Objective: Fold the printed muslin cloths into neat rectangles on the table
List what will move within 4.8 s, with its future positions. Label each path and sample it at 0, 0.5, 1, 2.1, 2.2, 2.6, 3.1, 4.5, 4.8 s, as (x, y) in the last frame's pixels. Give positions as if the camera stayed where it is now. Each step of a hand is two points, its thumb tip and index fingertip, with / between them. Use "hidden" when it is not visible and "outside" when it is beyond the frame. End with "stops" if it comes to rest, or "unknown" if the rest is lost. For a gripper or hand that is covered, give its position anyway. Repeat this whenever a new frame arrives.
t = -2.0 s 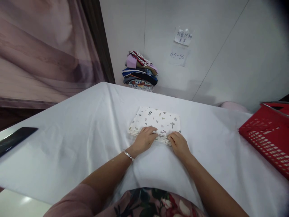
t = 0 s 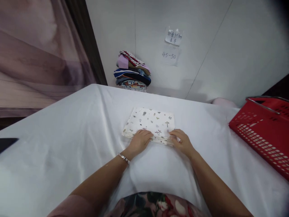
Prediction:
folded white printed muslin cloth: (150, 125) (151, 124) (153, 128) (153, 129) (153, 129) (154, 129) (153, 128) (157, 132) (157, 132)
left hand: (151, 138)/(154, 137) (151, 138)/(154, 136) (150, 139)/(152, 138) (126, 130)/(124, 132) (125, 131)/(123, 133) (126, 132)/(125, 133) (125, 132)/(125, 128) (148, 122)/(143, 114) (146, 121)/(142, 114)
right hand: (172, 137)/(169, 135) (174, 142)/(174, 139) (174, 142)/(175, 144) (172, 142)/(170, 139) (172, 141)/(170, 139) (172, 140)/(170, 141) (174, 135)/(177, 128) (163, 123)/(164, 116) (164, 123)/(166, 116)

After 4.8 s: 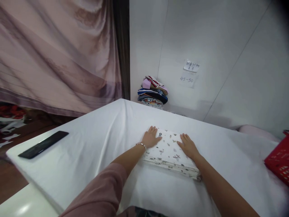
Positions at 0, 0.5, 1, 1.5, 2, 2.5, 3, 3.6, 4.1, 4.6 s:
folded white printed muslin cloth: (170, 151) (169, 149) (174, 154) (179, 154) (176, 153) (167, 143) (168, 142) (168, 143) stops
left hand: (161, 137)/(157, 129) (152, 137)/(147, 133) (153, 142)/(149, 135) (157, 142)/(158, 136) (157, 140)/(155, 135) (153, 129)/(150, 123) (164, 157)/(165, 154) (164, 155)/(164, 157) (156, 159)/(158, 158) (145, 150)/(143, 147)
right hand: (178, 142)/(181, 136) (190, 160)/(193, 150) (191, 153)/(189, 145) (166, 181)/(162, 164) (202, 156)/(204, 151) (189, 155)/(194, 148) (190, 161)/(186, 157) (191, 160)/(186, 158) (191, 163)/(186, 160) (194, 155)/(195, 150)

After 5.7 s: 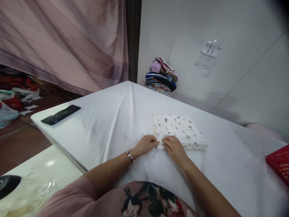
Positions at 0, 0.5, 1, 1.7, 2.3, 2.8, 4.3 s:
left hand: (159, 143)/(156, 146) (158, 142)/(156, 146) (158, 147)/(157, 146) (157, 146)/(156, 147) (156, 147)/(156, 147) (152, 123)/(151, 117) (158, 113)/(156, 112)
right hand: (164, 143)/(161, 142) (162, 145)/(160, 143) (163, 144)/(159, 143) (163, 146)/(160, 144) (164, 148)/(160, 146) (164, 149)/(158, 142) (161, 144)/(158, 141)

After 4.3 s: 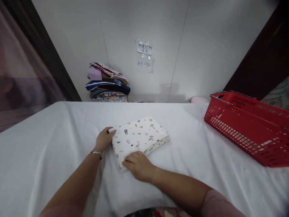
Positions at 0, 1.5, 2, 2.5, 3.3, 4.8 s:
folded white printed muslin cloth: (138, 139) (139, 139) (135, 137) (134, 138) (132, 141) (130, 142)
left hand: (115, 131)/(113, 129) (137, 166)/(138, 152) (103, 158)/(114, 146) (128, 156)/(138, 146) (109, 153)/(118, 146) (121, 167)/(120, 173)
right hand: (127, 167)/(123, 165) (166, 136)/(165, 136) (160, 138)/(161, 131) (160, 131)/(160, 126) (155, 141)/(154, 135) (129, 172)/(123, 170)

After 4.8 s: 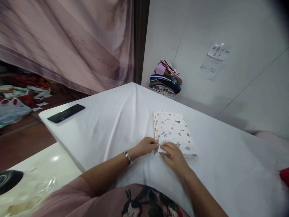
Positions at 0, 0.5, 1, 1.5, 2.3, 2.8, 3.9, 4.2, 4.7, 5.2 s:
left hand: (159, 145)/(156, 149) (157, 141)/(155, 144) (159, 122)/(156, 124) (157, 117)/(154, 118) (155, 113)/(154, 113) (155, 113)/(154, 113) (160, 116)/(159, 113) (159, 125)/(153, 122) (156, 128)/(152, 122) (156, 128)/(152, 129)
right hand: (163, 154)/(160, 148) (163, 154)/(157, 148) (162, 155)/(157, 147) (162, 155)/(156, 146) (162, 154)/(157, 145) (162, 155)/(156, 144) (176, 146)/(172, 141) (190, 141)/(191, 136) (187, 145)/(191, 137) (185, 142)/(190, 135)

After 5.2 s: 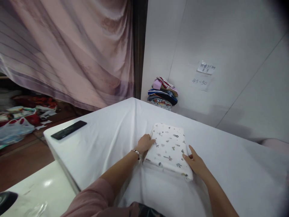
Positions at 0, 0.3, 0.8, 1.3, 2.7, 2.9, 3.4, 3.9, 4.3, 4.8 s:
folded white printed muslin cloth: (168, 148) (168, 148) (167, 148) (167, 147) (167, 147) (167, 148) (168, 147) (166, 147) (176, 149) (184, 152)
left hand: (154, 140)/(151, 141) (155, 139)/(151, 142) (157, 139)/(151, 141) (155, 134)/(151, 136) (165, 147)/(163, 137) (166, 147)/(163, 137) (166, 147)/(163, 138) (162, 142)/(161, 136) (161, 149)/(162, 143) (156, 141)/(157, 141)
right hand: (184, 154)/(189, 146) (184, 154)/(189, 146) (183, 154)/(188, 146) (182, 153)/(186, 146) (173, 132)/(178, 126) (171, 132)/(177, 128) (173, 149)/(177, 143) (183, 166)/(186, 158) (203, 157)/(204, 151) (179, 149)/(177, 146)

